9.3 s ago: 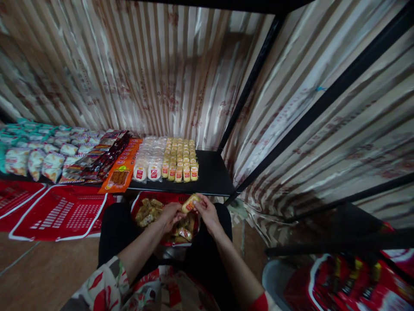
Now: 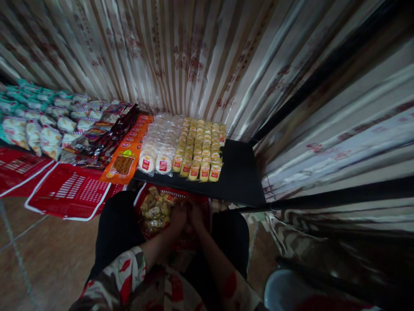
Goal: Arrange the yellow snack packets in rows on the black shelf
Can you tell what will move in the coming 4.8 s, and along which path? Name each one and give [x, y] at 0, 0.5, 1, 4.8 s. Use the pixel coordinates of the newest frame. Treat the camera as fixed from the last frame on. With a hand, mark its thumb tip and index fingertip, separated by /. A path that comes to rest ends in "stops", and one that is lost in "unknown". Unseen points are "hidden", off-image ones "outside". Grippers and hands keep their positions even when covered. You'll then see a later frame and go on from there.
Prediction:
yellow snack packet: hidden hidden [185, 205] [222, 142]
right hand: [188, 206]/[183, 202] [185, 207]/[182, 202] [187, 212]/[188, 205] [175, 219]/[170, 210]

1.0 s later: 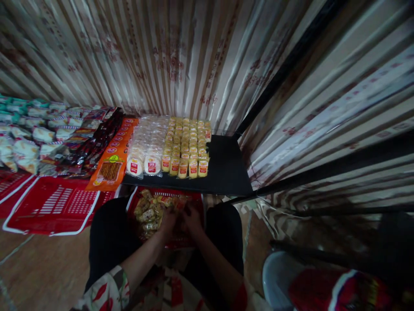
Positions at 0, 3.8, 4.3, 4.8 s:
yellow snack packet: [179, 204] [209, 138] stops
left hand: [179, 212]/[180, 207] [163, 213]/[163, 212] unknown
right hand: [181, 210]/[181, 203] [170, 218]/[165, 211] [170, 212]/[166, 206] [188, 206]/[185, 209]

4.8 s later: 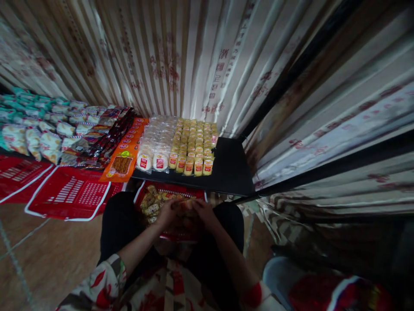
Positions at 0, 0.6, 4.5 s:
yellow snack packet: [186, 205] [217, 190] [215, 142]
left hand: [179, 208]/[180, 203] [213, 195]/[210, 194] unknown
right hand: [192, 201]/[189, 204] [218, 195]/[220, 189] [227, 172]/[224, 167]

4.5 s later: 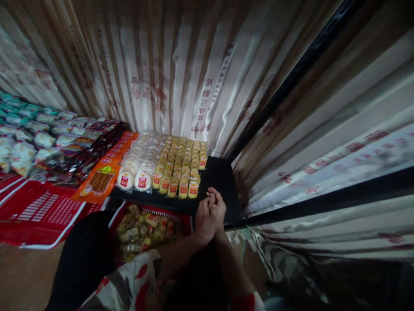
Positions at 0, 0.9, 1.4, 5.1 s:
yellow snack packet: hidden hidden [143, 222] [203, 164]
right hand: [211, 196]/[209, 190] [134, 237]/[134, 229] [145, 238]/[141, 226] [211, 205]/[209, 197]

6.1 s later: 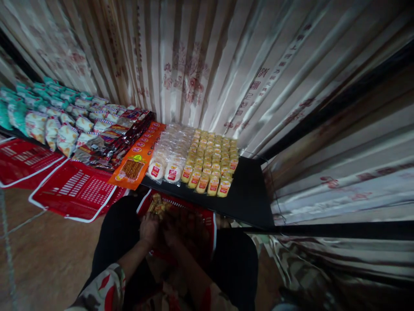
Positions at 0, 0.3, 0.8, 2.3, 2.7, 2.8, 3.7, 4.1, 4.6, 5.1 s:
yellow snack packet: hidden [168, 215] [192, 224] [237, 173] [233, 172] stops
left hand: [155, 222]/[158, 221] [166, 217]/[167, 216] [188, 224]/[189, 224] [251, 184]/[252, 174] [250, 186]/[251, 173] [251, 186]/[252, 174] [242, 203]/[242, 199] [213, 234]/[219, 232] [171, 236]/[166, 235] [175, 229]/[176, 230]
right hand: [159, 225]/[158, 219] [173, 218]/[173, 215] [195, 228]/[191, 224] [239, 178]/[238, 172] [238, 178]/[238, 170] [238, 178]/[237, 171] [243, 195]/[241, 188] [218, 224]/[213, 216] [172, 237]/[168, 235] [176, 228]/[176, 221]

